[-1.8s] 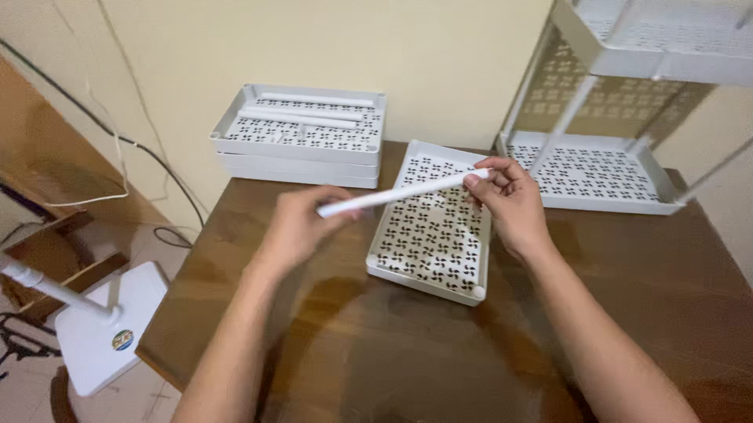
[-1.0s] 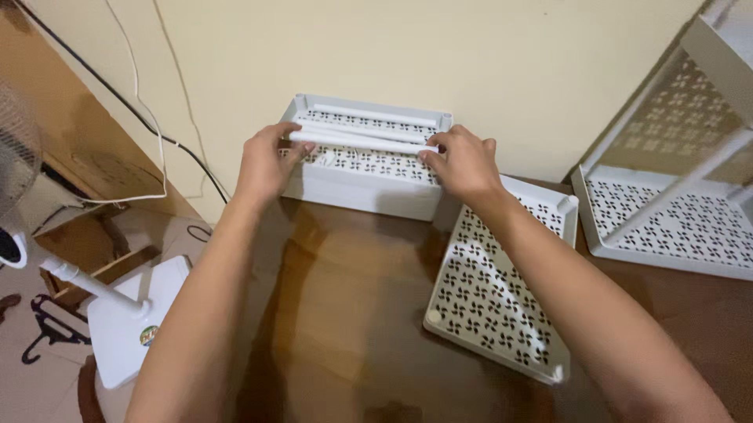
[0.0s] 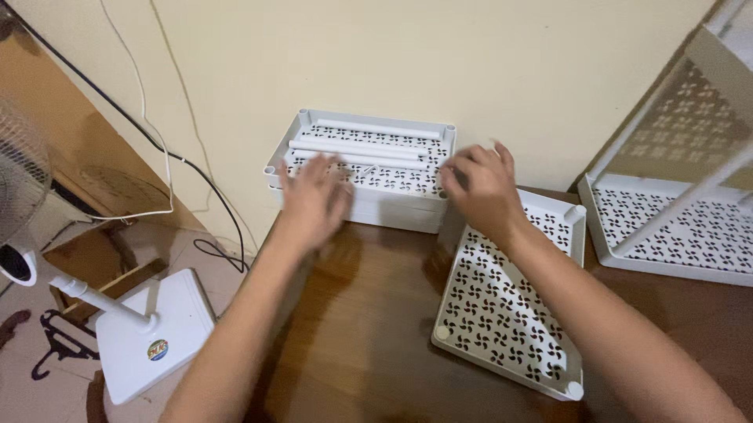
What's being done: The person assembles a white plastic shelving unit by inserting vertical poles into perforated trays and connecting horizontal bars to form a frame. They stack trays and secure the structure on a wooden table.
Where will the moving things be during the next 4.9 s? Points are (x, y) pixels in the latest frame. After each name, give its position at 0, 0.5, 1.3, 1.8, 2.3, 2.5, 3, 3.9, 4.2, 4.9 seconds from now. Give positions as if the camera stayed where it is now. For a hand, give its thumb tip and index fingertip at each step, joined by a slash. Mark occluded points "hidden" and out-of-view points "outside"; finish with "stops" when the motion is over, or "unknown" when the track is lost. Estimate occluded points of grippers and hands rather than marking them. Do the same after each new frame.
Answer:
white perforated tray: (511, 291) (517, 281) (499, 318) (499, 316) (506, 306) (507, 295) (439, 199) (361, 141) (365, 146) (366, 148)
left hand: (349, 189)/(347, 168) (470, 273)/(461, 256) (410, 279)/(426, 260) (407, 286)/(374, 299) (404, 315)/(393, 295) (404, 300)/(388, 272) (333, 207)/(308, 179) (270, 146)/(264, 145) (274, 145)/(270, 146) (276, 145)/(271, 155)
right hand: (446, 175)/(447, 172) (559, 253)/(555, 241) (606, 291)/(610, 269) (602, 312)/(593, 301) (609, 320)/(600, 294) (618, 317)/(605, 287) (553, 241)/(537, 230) (442, 156)/(440, 166) (445, 159)/(441, 169) (445, 160)/(437, 176)

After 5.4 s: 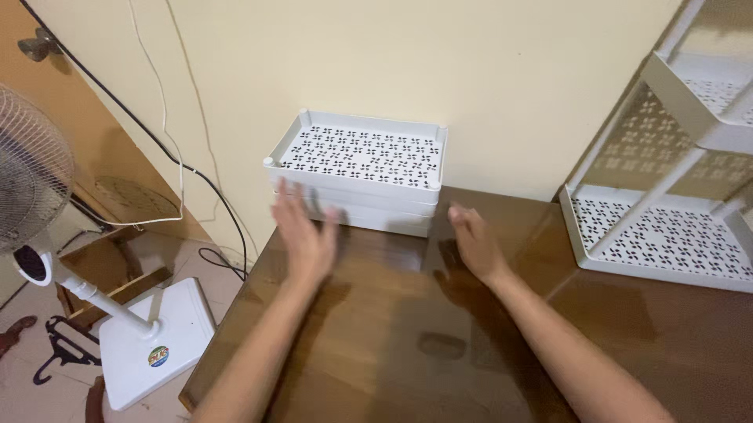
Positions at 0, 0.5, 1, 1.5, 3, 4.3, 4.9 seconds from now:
white tiered shelving unit: (682, 135) (682, 135) (682, 135) (682, 135) outside outside (418, 160)
left hand: (334, 207)/(293, 182) (451, 307)/(446, 277) (522, 330)/(520, 294) (522, 327)/(520, 296) (682, 255)/(643, 178) (635, 275)/(615, 299) (419, 302)/(427, 300)
right hand: (454, 213)/(451, 206) (469, 313)/(468, 277) (578, 366)/(573, 323) (616, 283)/(630, 257) (603, 286)/(607, 257) (735, 329)/(721, 332) outside

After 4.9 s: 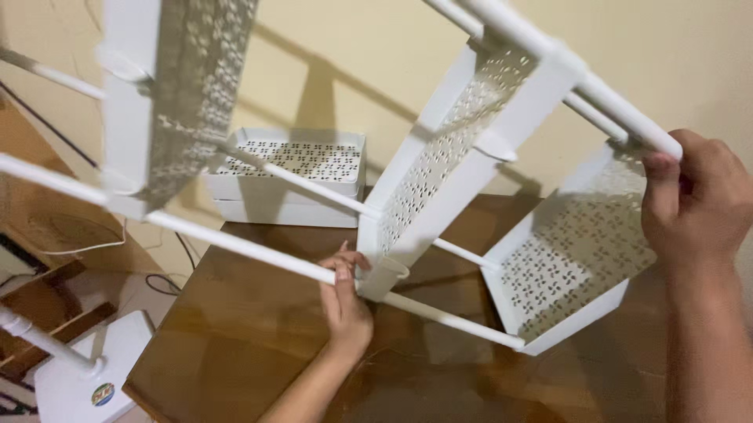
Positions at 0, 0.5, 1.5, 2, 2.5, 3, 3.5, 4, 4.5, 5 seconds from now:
white tiered shelving unit: (341, 153) (308, 188) (325, 197) (349, 205) (335, 212) (336, 219) (327, 217) (326, 213) (340, 216) (329, 216)
left hand: (345, 267)/(355, 267) (360, 292)/(359, 303) (387, 291)/(388, 314) (598, 219)/(624, 170) (607, 204)/(604, 200) (576, 198)/(568, 202) (557, 234)/(552, 215) (564, 212)/(563, 208) (579, 209)/(576, 196) (553, 229)/(539, 210)
right hand: (658, 165)/(667, 160) (574, 151)/(601, 146) (570, 185)/(587, 164) (686, 185)/(656, 159) (632, 233)/(674, 169) (565, 228)/(623, 175) (569, 232)/(626, 182) (563, 225)/(631, 180) (566, 224)/(626, 180) (572, 232)/(623, 178)

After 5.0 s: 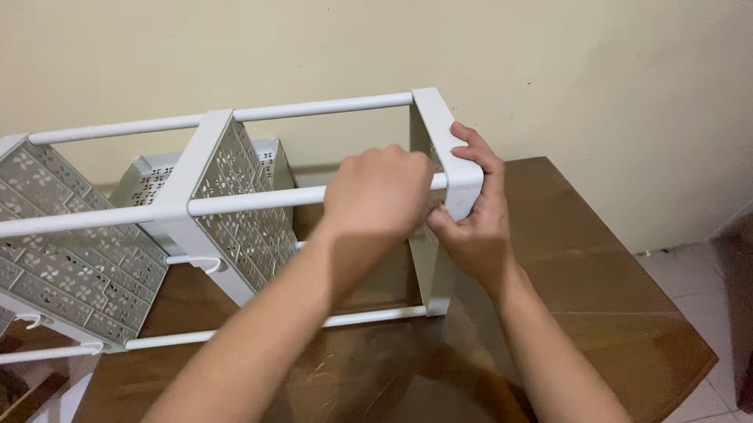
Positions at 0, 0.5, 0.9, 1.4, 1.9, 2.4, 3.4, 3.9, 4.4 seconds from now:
white tiered shelving unit: (185, 229) (189, 229) (189, 225) (191, 227) (179, 225) (185, 223) (186, 225) (176, 226) (161, 221)
left hand: (420, 205)/(406, 190) (420, 180)/(420, 177) (416, 204)/(417, 194) (406, 190)/(409, 168) (391, 192)/(409, 153) (409, 318)/(392, 294) (407, 330)/(401, 315) (386, 237)/(371, 243) (348, 188)/(291, 215)
right hand: (437, 206)/(458, 151) (428, 198)/(462, 150) (436, 202)/(465, 151) (439, 203)/(469, 140) (449, 212)/(475, 140) (421, 264)/(460, 213) (434, 279)/(474, 232) (527, 136)/(503, 105) (447, 97)/(425, 118)

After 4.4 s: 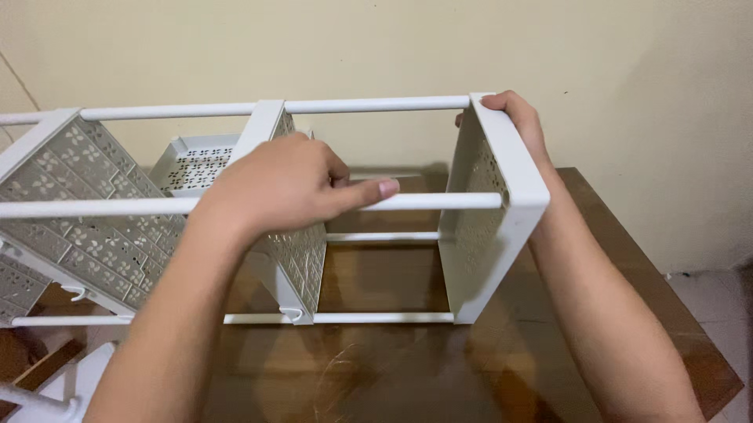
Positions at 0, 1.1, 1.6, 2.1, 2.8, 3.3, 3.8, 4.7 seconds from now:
white tiered shelving unit: (206, 217) (195, 243) (199, 246) (203, 237) (190, 226) (179, 237) (179, 238) (199, 217)
left hand: (392, 192)/(327, 215) (447, 154)/(455, 123) (454, 145)/(466, 139) (463, 146)/(460, 135) (439, 155)/(442, 131) (444, 148)/(438, 141) (449, 151)/(448, 134) (438, 176)/(450, 108)
right hand: (487, 102)/(462, 122) (518, 129)/(479, 133) (510, 136)/(497, 139) (510, 130)/(498, 135) (502, 115)/(487, 126) (499, 128)/(471, 149) (509, 131)/(494, 160) (510, 118)/(466, 134)

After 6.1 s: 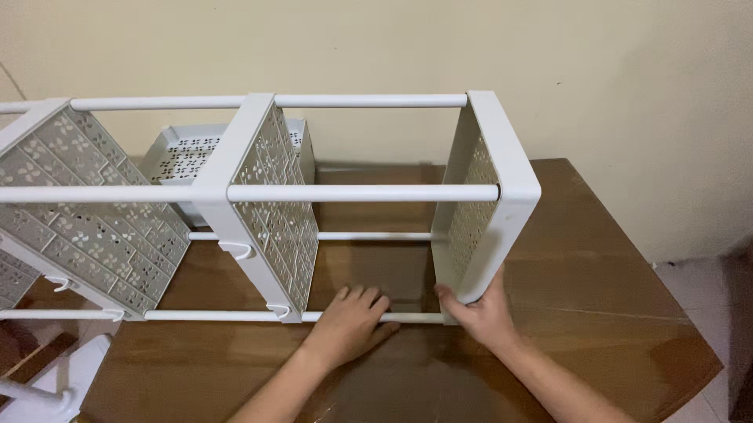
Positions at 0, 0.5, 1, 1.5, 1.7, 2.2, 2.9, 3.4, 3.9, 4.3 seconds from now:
white tiered shelving unit: (206, 211) (197, 194) (204, 203) (219, 195) (217, 197) (220, 198) (214, 190) stops
left hand: (395, 328)/(381, 308) (407, 318)/(390, 306) (427, 323)/(402, 307) (449, 302)/(450, 259) (458, 284)/(456, 265) (459, 296)/(455, 296) (461, 296)/(462, 290) (461, 284)/(457, 278) (463, 281)/(460, 254) (462, 287)/(460, 277)
right hand: (441, 294)/(475, 246) (473, 260)/(515, 193) (485, 229)/(515, 161) (482, 203)/(505, 145) stops

